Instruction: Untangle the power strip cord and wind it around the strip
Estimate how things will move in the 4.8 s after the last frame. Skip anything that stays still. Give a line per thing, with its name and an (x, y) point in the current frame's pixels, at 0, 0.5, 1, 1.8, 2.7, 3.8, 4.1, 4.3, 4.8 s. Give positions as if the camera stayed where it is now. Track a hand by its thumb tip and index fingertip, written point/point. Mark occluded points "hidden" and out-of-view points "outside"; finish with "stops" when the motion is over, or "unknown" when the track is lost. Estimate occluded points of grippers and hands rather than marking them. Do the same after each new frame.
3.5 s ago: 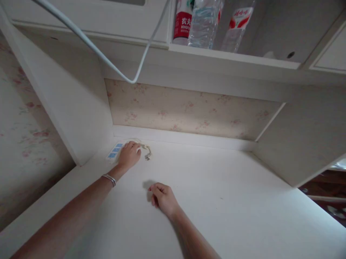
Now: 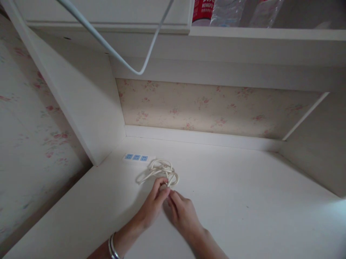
left hand: (166, 186)/(169, 183) (168, 186)/(168, 186) (170, 189)/(169, 185) (168, 186)/(166, 178) (163, 182)/(166, 177) (163, 180)/(164, 174) (164, 179)/(164, 174) (165, 179)/(165, 176) (165, 179)/(166, 185)
right hand: (170, 199)/(164, 201) (166, 200)/(161, 203) (173, 185)/(172, 199) (176, 180)/(172, 190) (175, 182)/(170, 189) (177, 181)/(172, 188) (179, 180)/(174, 186) stops

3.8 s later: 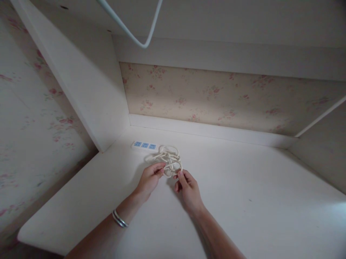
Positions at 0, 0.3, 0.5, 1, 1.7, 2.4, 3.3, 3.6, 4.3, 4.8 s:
left hand: (166, 169)/(167, 164) (167, 169)/(167, 163) (168, 168)/(168, 166) (167, 168)/(168, 174) (173, 173)/(173, 175) (168, 168)/(170, 169) (171, 178)/(173, 167) (170, 174)/(174, 171) (170, 171)/(174, 168) (173, 174)/(175, 173)
right hand: (180, 171)/(174, 177) (182, 170)/(177, 176) (183, 170)/(178, 175) (182, 170)/(178, 174) (190, 167)/(188, 173) (175, 184)/(175, 181) (191, 169)/(196, 160) (187, 172)/(192, 160) (180, 175)/(182, 167) (178, 176)/(177, 170)

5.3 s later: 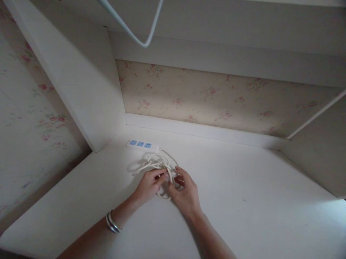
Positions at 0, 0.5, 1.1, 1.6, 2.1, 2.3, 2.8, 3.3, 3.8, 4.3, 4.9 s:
left hand: (169, 175)/(170, 178) (169, 171)/(169, 173) (169, 173)/(169, 173) (173, 180)/(172, 173) (176, 188)/(171, 179) (169, 176)/(166, 169) (163, 172)/(166, 165) (165, 178)/(170, 174) (162, 175)/(160, 163) (167, 190)/(170, 178) (163, 176)/(164, 178)
right hand: (171, 183)/(174, 169) (176, 175)/(175, 165) (178, 172)/(176, 166) (177, 175)/(175, 170) (178, 173)/(179, 175) (176, 177)/(173, 176) (184, 172)/(178, 172) (206, 166)/(200, 166) (205, 164)/(202, 163) (200, 164)/(197, 163) (178, 174)/(174, 174)

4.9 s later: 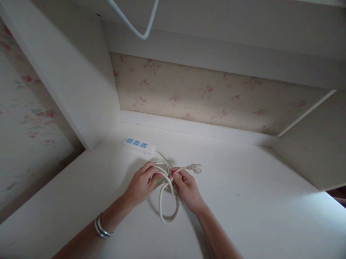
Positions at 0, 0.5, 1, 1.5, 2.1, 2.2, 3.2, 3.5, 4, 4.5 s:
left hand: (161, 174)/(162, 176) (158, 172)/(160, 166) (165, 182)/(172, 176) (165, 182)/(169, 179) (162, 174)/(166, 171) (160, 171)/(164, 169) (155, 163)/(157, 162) (149, 160)/(150, 156) (147, 167)/(143, 153) (154, 168)/(152, 155)
right hand: (176, 171)/(172, 171) (184, 165)/(177, 169) (173, 172)/(171, 178) (191, 165)/(191, 173) (175, 170)/(176, 165) (171, 174)/(169, 169) (150, 239)/(147, 197) (158, 207)/(157, 209) (206, 165)/(201, 167) (209, 164)/(207, 165)

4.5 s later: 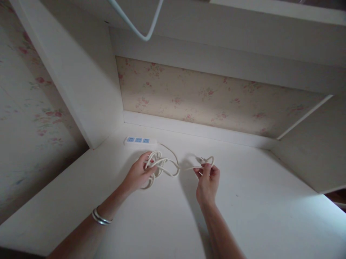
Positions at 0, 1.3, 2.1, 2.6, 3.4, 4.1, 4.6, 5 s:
left hand: (156, 167)/(153, 154) (161, 171)/(159, 161) (152, 157)/(153, 156) (155, 161)/(155, 157) (159, 162)/(154, 158) (171, 182)/(171, 178) (171, 181)/(169, 185) (173, 183)/(175, 184)
right hand: (209, 164)/(207, 166) (209, 162)/(208, 165) (190, 167)/(198, 158) (177, 171)/(177, 164) (175, 169)/(173, 173) (173, 171)/(170, 173) (172, 172)/(169, 173) (180, 167)/(177, 171)

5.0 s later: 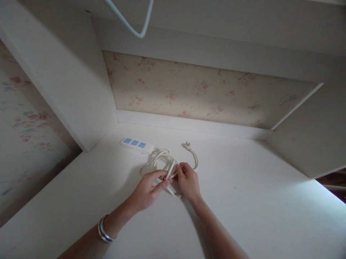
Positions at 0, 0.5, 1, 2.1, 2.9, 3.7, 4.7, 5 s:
left hand: (170, 181)/(173, 182) (155, 163)/(164, 182) (166, 191)/(176, 181) (162, 169)/(167, 175) (153, 169)/(158, 168) (158, 173)/(163, 161) (162, 176)/(159, 160) (160, 173)/(159, 166)
right hand: (177, 164)/(175, 168) (181, 162)/(180, 163) (182, 161)/(181, 161) (174, 167)/(169, 166) (188, 160)/(187, 157) (167, 224)/(158, 213) (211, 157)/(212, 155) (204, 156)/(206, 156)

